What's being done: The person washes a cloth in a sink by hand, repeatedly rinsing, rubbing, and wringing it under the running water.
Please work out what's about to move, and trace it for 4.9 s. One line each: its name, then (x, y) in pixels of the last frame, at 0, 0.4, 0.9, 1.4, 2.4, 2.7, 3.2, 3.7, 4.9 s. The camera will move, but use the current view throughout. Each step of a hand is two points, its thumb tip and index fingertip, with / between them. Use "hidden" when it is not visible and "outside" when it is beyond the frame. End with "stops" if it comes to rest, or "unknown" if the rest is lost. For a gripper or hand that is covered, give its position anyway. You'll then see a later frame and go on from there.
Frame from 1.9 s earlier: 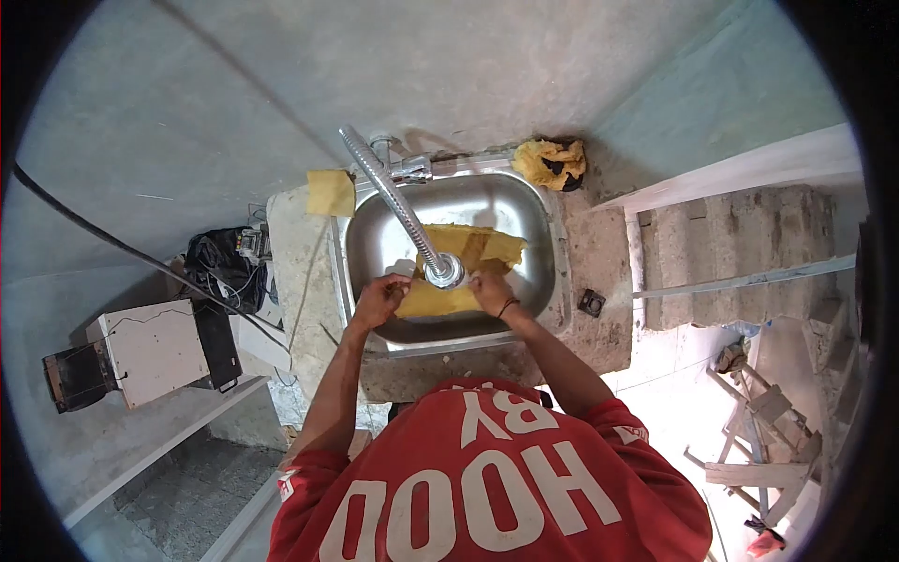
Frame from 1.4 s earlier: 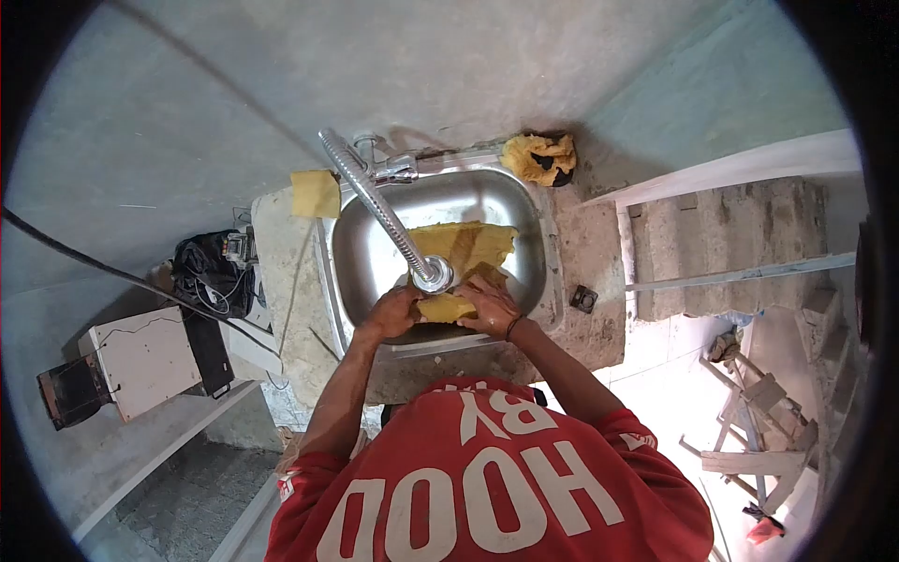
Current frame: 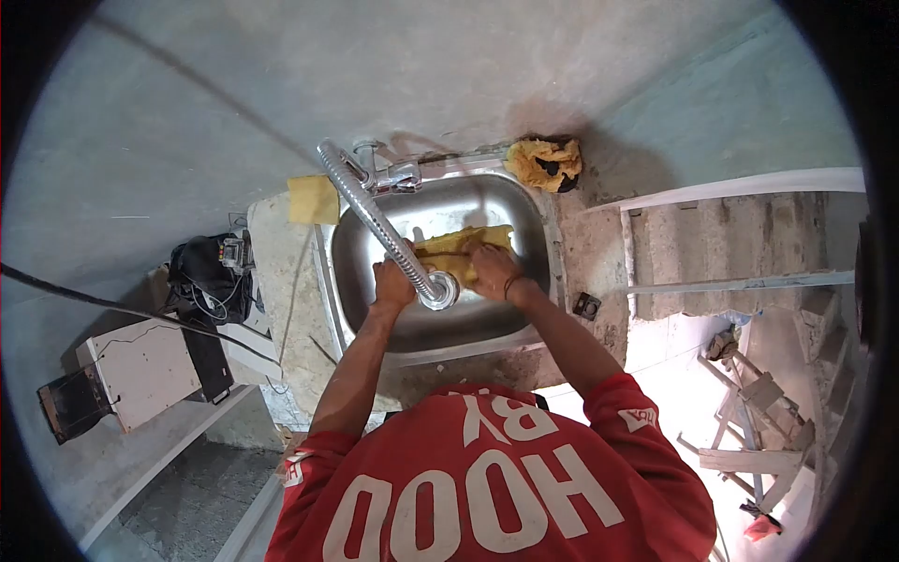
large yellow cloth: (455, 257) (455, 247) (437, 257) (444, 263) (422, 284) (461, 284) (481, 282) (469, 283) (454, 260)
left hand: (428, 268)/(417, 258) (460, 284)/(450, 246) (426, 268)/(406, 220) (424, 238)/(438, 233) (450, 274)/(435, 236) (450, 295)/(451, 243) (456, 275)/(466, 255) (459, 256)/(474, 247) (440, 227)/(462, 233)
right hand: (467, 285)/(465, 252) (469, 276)/(461, 233) (459, 288)/(460, 267) (443, 310)/(466, 266) (461, 269)/(451, 247) (485, 255)/(465, 241) (494, 308)/(493, 294) (473, 296)/(461, 293) (465, 243)/(440, 251)

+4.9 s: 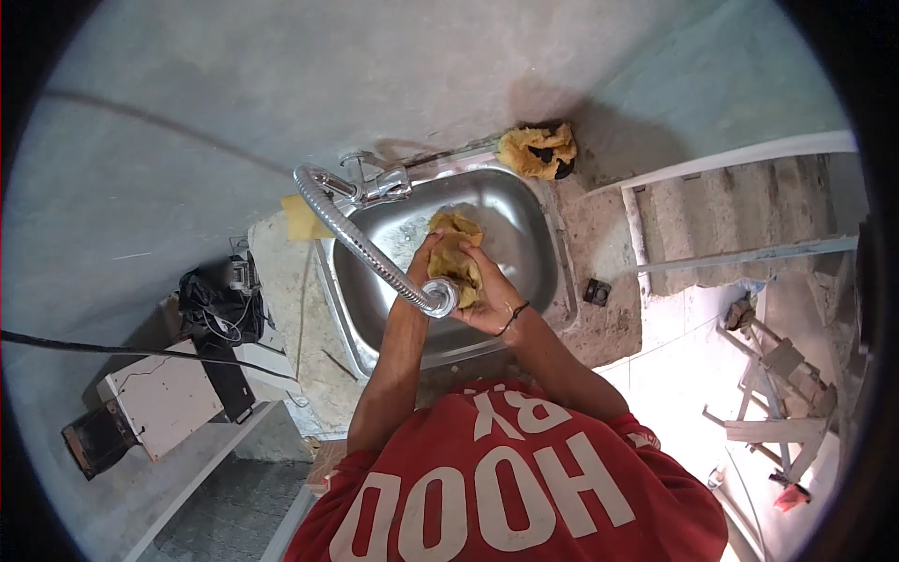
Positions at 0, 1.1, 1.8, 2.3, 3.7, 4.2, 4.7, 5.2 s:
large yellow cloth: (455, 261) (452, 269) (462, 289) (439, 266) (447, 272) (422, 272) (438, 263) (409, 266)
left hand: (437, 229)/(461, 232) (440, 254)/(457, 259) (439, 261)/(468, 259) (401, 247)/(430, 236) (426, 249)/(446, 247) (397, 264)/(419, 250) (429, 254)/(435, 245) (417, 264)/(420, 251)
right hand: (463, 244)/(440, 253) (461, 310)/(473, 281) (420, 209)/(419, 181) (448, 310)/(472, 260) (459, 311)/(478, 264) (443, 318)/(452, 279) (473, 317)/(490, 246) (452, 320)/(454, 306)

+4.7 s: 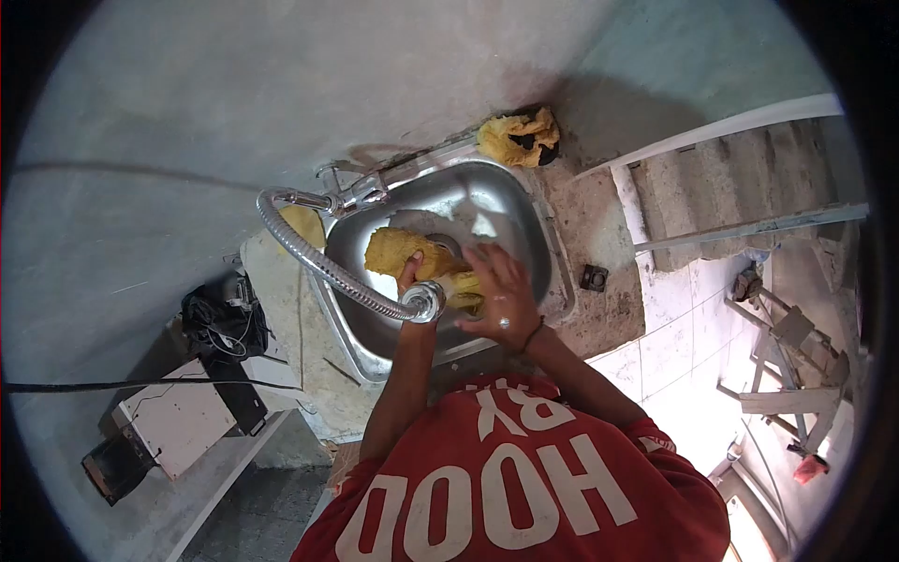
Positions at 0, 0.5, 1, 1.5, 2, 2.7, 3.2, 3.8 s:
large yellow cloth: (424, 264) (398, 269) (447, 271) (456, 281) (449, 293) (458, 289) (447, 240) (424, 274)
left hand: (416, 255)/(422, 245) (403, 267)/(405, 254) (413, 251)/(426, 238) (477, 291)/(441, 257) (467, 305)/(422, 272) (479, 300)/(459, 265) (463, 242)/(430, 218) (386, 243)/(402, 234)
right hand: (465, 316)/(473, 243) (447, 319)/(449, 303) (486, 308)/(490, 271) (459, 300)/(460, 268) (441, 303)/(442, 275) (416, 269)/(410, 253) (434, 325)/(428, 308) (447, 317)/(434, 317)

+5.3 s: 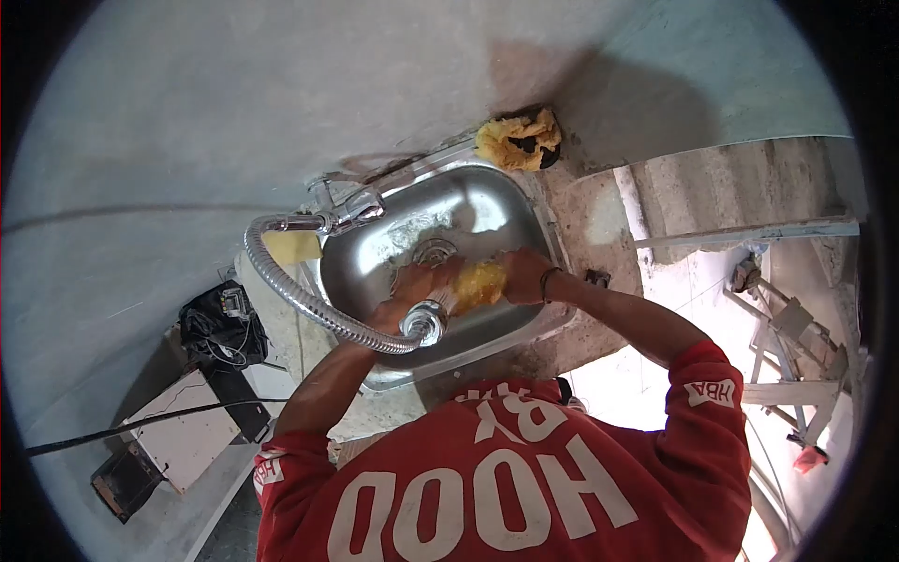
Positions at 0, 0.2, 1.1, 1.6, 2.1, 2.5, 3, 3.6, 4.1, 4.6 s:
large yellow cloth: (475, 285) (473, 299) (458, 296) (456, 295) (446, 295) (438, 283) (471, 277) (456, 267) (435, 250) (465, 245)
left hand: (460, 289)/(472, 255) (441, 283)/(464, 254) (433, 270)/(431, 244) (431, 275)/(424, 245) (421, 298)/(387, 252) (415, 276)/(384, 219) (434, 273)/(439, 260) (408, 266)/(408, 276) (385, 263)/(402, 262) (430, 260)/(410, 236)
right hand: (513, 285)/(497, 271) (480, 325)/(477, 328) (487, 346)/(487, 316) (502, 315)/(495, 287) (477, 324)/(481, 276) (463, 275)/(467, 264) (507, 235)/(505, 250) (508, 239)/(514, 227) (476, 261)/(479, 242) (446, 299)/(445, 285)

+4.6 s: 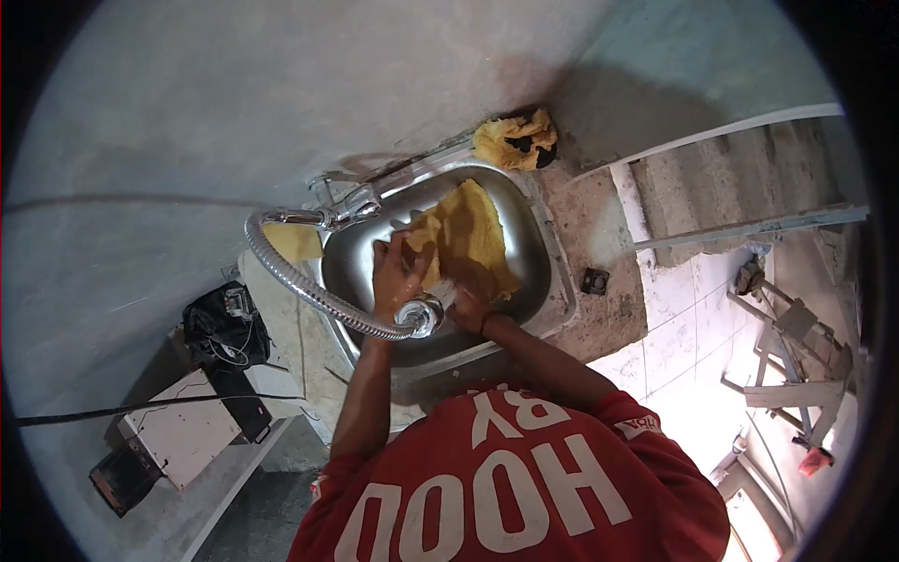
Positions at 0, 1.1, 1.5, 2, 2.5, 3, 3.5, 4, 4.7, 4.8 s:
large yellow cloth: (464, 244) (461, 262) (455, 269) (455, 270) (455, 270) (459, 265) (433, 260) (422, 271) (430, 291) (434, 289)
left hand: (428, 258)/(409, 235) (426, 289)/(429, 270) (403, 295)/(422, 293) (405, 299)/(427, 295) (448, 332)/(435, 293) (436, 283)/(430, 261) (428, 259)/(389, 264) (395, 257)/(419, 244) (386, 252)/(427, 228) (394, 257)/(430, 228)
right hand: (446, 299)/(445, 285) (462, 294)/(464, 281) (466, 319)/(468, 293) (466, 325)/(465, 286) (469, 309)/(464, 278) (475, 311)/(459, 265) (462, 279)/(473, 254) (449, 315)/(458, 277) (485, 281)/(469, 256) (488, 272)/(467, 250)

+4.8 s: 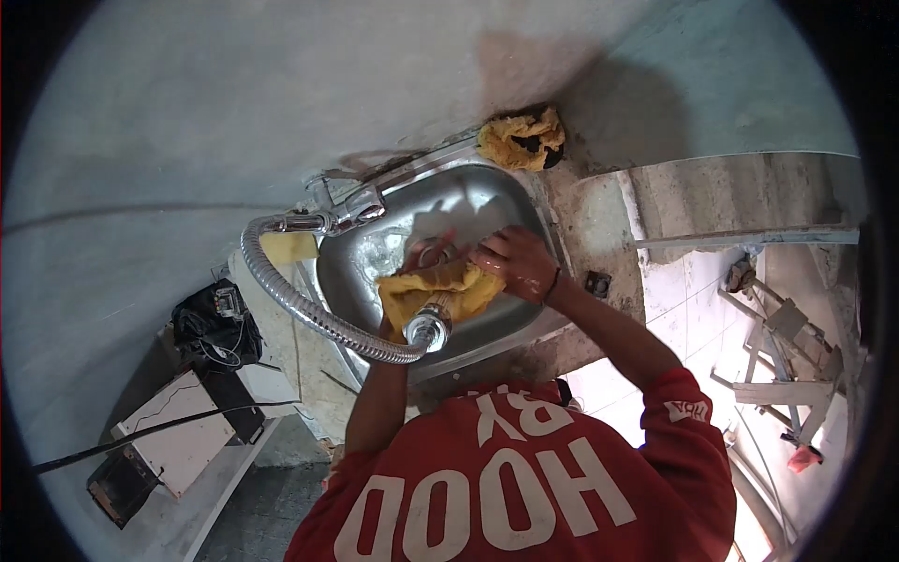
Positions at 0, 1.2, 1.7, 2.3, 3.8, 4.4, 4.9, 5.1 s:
large yellow cloth: (437, 294) (441, 280) (432, 274) (435, 270) (447, 303) (441, 303) (462, 314) (462, 313)
left hand: (396, 261)/(432, 230) (447, 268)/(438, 237) (409, 250)/(412, 229) (436, 253)/(442, 243) (472, 327)/(419, 274) (410, 275)/(408, 262) (402, 268)/(428, 250) (381, 274)/(420, 243)
right hand: (492, 276)/(472, 254) (434, 276)/(417, 276) (425, 279)/(412, 277) (436, 328)/(439, 295) (429, 338)/(443, 269) (464, 339)/(456, 283) (484, 345)/(468, 333) (496, 342)/(479, 346)

